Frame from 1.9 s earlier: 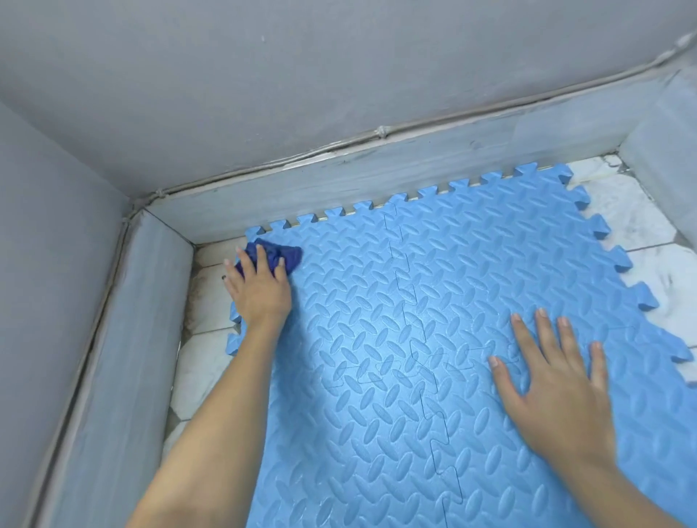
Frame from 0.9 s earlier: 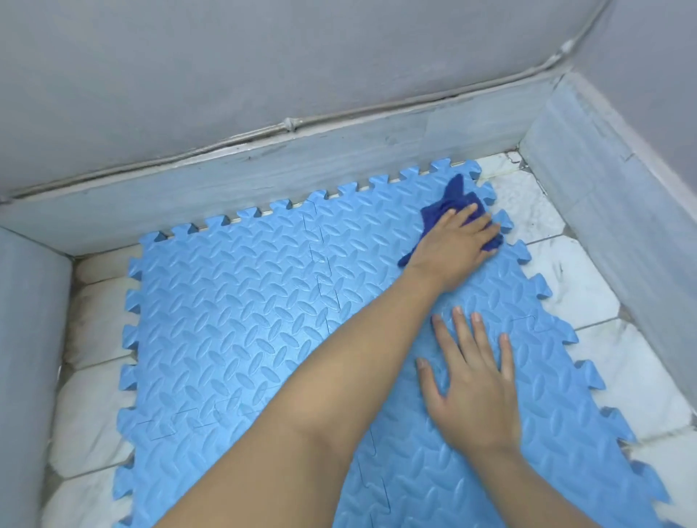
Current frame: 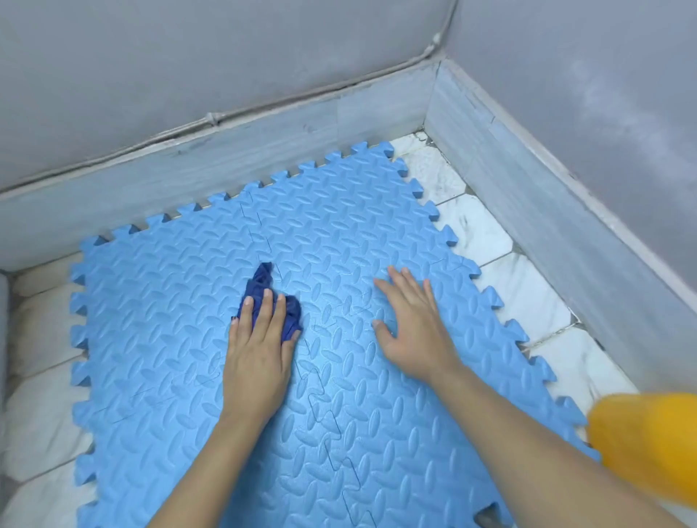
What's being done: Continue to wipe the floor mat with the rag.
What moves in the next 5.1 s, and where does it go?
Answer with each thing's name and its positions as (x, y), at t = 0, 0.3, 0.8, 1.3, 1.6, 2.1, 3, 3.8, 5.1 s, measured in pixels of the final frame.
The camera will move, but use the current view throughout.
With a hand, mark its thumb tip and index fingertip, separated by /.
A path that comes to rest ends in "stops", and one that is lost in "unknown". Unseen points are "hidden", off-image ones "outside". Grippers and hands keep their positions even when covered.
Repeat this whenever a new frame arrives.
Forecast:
dark blue rag: (269, 305) (343, 369) (404, 331) (407, 332) (186, 398) (237, 476) (338, 474) (400, 323) outside
left hand: (294, 332)/(279, 302) (366, 419)/(369, 371) (441, 371)/(447, 333) (448, 372)/(446, 335) (223, 439)/(206, 398) outside/(231, 503) outside/(409, 515) (458, 362)/(454, 321) outside
right hand: (381, 320)/(381, 280) (489, 385)/(511, 351) (491, 373)/(513, 340) (492, 371)/(510, 338) (491, 372)/(510, 339) (483, 377)/(511, 339) (527, 432)/(536, 387) (550, 458)/(555, 411) outside

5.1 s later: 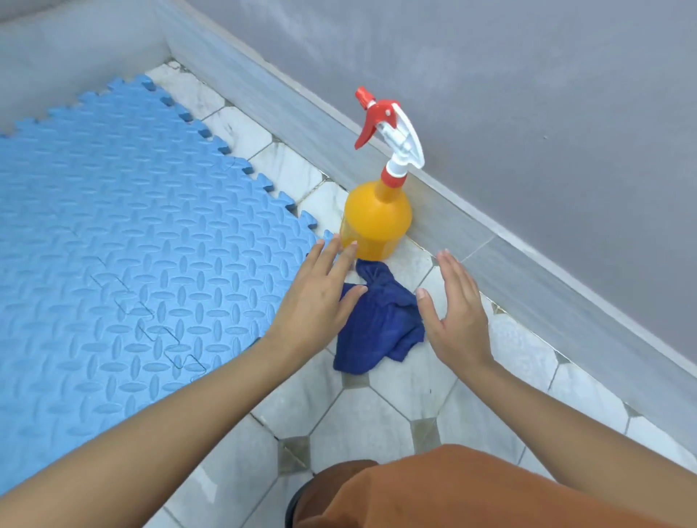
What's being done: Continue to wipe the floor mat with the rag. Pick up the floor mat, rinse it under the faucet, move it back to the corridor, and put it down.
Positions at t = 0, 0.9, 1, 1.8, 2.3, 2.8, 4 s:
blue foam floor mat: (98, 272) (98, 272) (91, 265) outside outside outside outside
left hand: (362, 284)/(350, 245) outside outside outside outside outside outside
right hand: (423, 288)/(438, 255) (188, 168)/(230, 136) (184, 141)/(218, 139) outside outside outside unknown

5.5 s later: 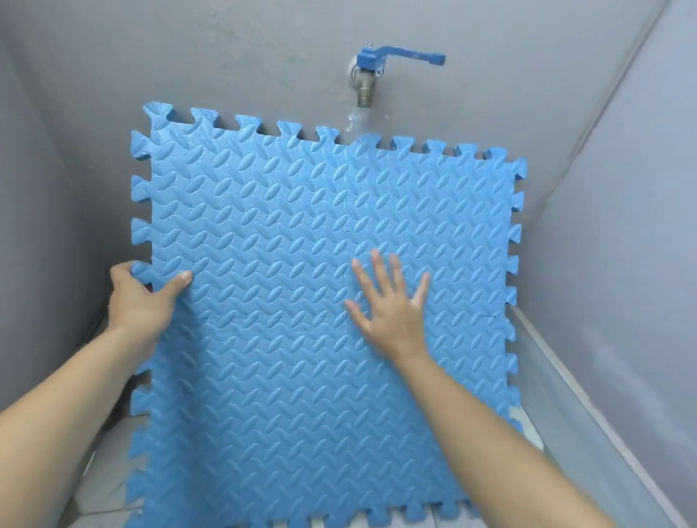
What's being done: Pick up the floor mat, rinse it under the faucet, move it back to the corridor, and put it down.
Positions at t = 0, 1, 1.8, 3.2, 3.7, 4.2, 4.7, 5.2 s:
blue foam floor mat: (332, 324) (344, 328) (333, 341) (338, 358) (332, 329) hidden hidden hidden
left hand: (191, 269)/(144, 266) (184, 269)/(133, 259) (229, 330)/(150, 256) (223, 336)/(120, 264) (40, 387)/outside unknown
right hand: (350, 299)/(362, 260) (320, 520)/(296, 475) (386, 253)/(413, 221) (470, 287)/(509, 296) (562, 228)/(566, 244) unknown

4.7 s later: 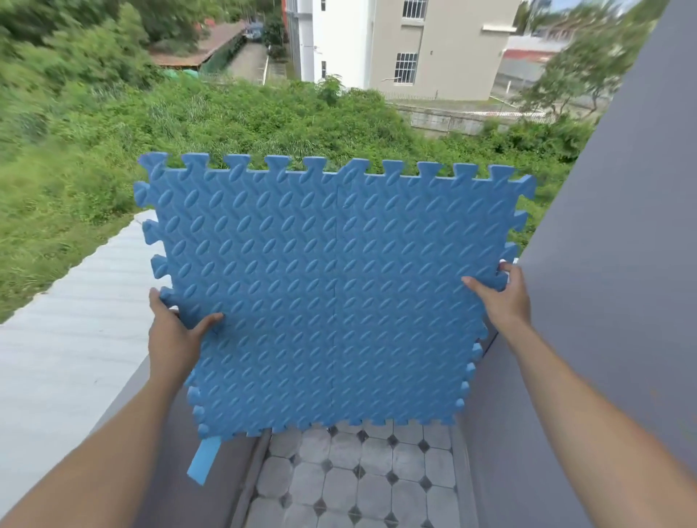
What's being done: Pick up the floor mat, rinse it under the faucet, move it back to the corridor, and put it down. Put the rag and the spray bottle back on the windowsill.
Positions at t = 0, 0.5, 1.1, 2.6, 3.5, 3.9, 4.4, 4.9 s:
blue foam floor mat: (335, 305) (268, 334) outside hidden outside outside stops
left hand: (221, 314)/(162, 290) (110, 392)/outside unknown
right hand: (466, 278)/(492, 270) (371, 269)/(398, 235) (115, 411)/(111, 350) unknown

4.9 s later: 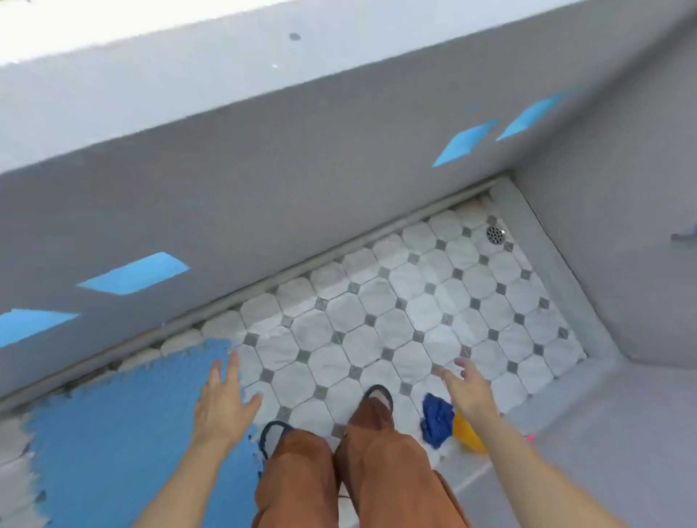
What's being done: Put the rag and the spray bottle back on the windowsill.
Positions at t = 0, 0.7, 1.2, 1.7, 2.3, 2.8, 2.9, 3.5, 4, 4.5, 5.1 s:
dark blue rag: (437, 419) (437, 419) (442, 426) (450, 401) (615, 341) outside outside outside outside outside outside
orange spray bottle: (468, 433) (468, 433) (472, 433) (481, 435) (624, 435) outside outside outside outside outside outside
left hand: (260, 392)/(230, 351) (463, 400)/(466, 377) (440, 423)/(442, 404) (449, 402)/(446, 395) (620, 340)/(611, 334) outside outside outside outside outside outside
right hand: (440, 369)/(453, 362) (507, 454)/(516, 461) (488, 431)/(494, 436) (504, 436)/(509, 438) (696, 442)/outside outside outside outside outside outside outside

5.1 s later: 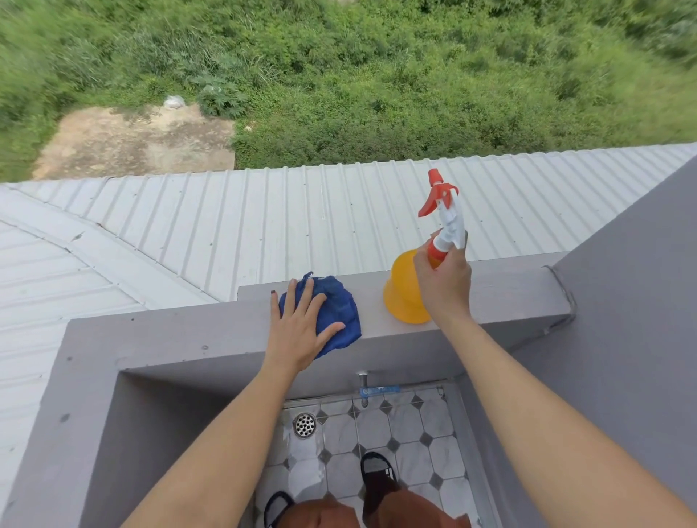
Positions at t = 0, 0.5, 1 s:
left hand: (338, 321)/(322, 297) (353, 340)/(336, 288) (346, 335)/(325, 286)

